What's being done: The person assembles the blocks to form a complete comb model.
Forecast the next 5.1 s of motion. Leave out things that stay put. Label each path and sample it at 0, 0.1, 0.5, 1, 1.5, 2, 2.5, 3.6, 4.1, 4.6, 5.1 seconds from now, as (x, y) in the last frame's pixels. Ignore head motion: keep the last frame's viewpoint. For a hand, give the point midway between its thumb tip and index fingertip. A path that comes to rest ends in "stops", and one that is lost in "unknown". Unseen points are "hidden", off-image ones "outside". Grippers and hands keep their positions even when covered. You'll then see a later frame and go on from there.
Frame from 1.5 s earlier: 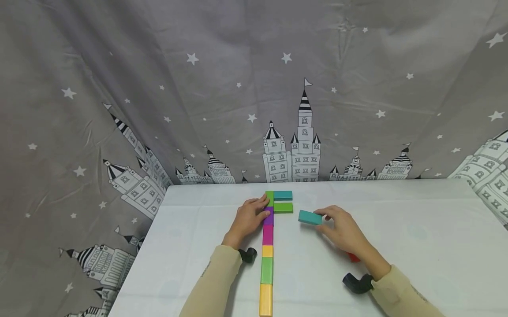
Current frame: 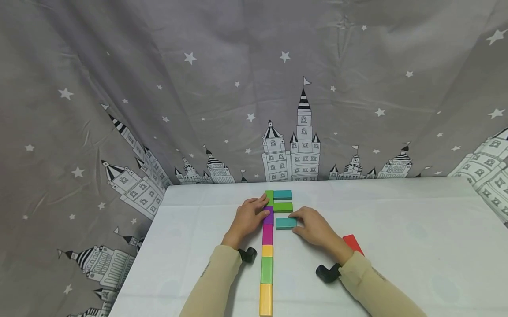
red rectangular block: (353, 245) (353, 245) (353, 245) (353, 245) (353, 245) (353, 245) (353, 245) (351, 248) (351, 248) (346, 239) (330, 234)
right hand: (281, 223) (281, 222) (278, 222) (278, 223) (289, 214) (319, 215) (338, 226) (345, 251) (347, 252) (342, 242) (328, 236)

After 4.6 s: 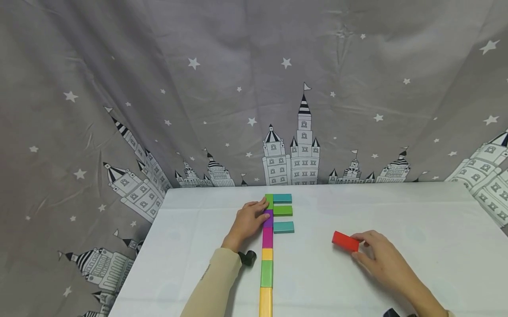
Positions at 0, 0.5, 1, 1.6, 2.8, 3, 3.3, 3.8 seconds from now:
red rectangular block: (346, 241) (330, 236) (314, 237) (297, 240) (284, 243) stops
right hand: (342, 245) (328, 239) (311, 239) (293, 241) (281, 243) stops

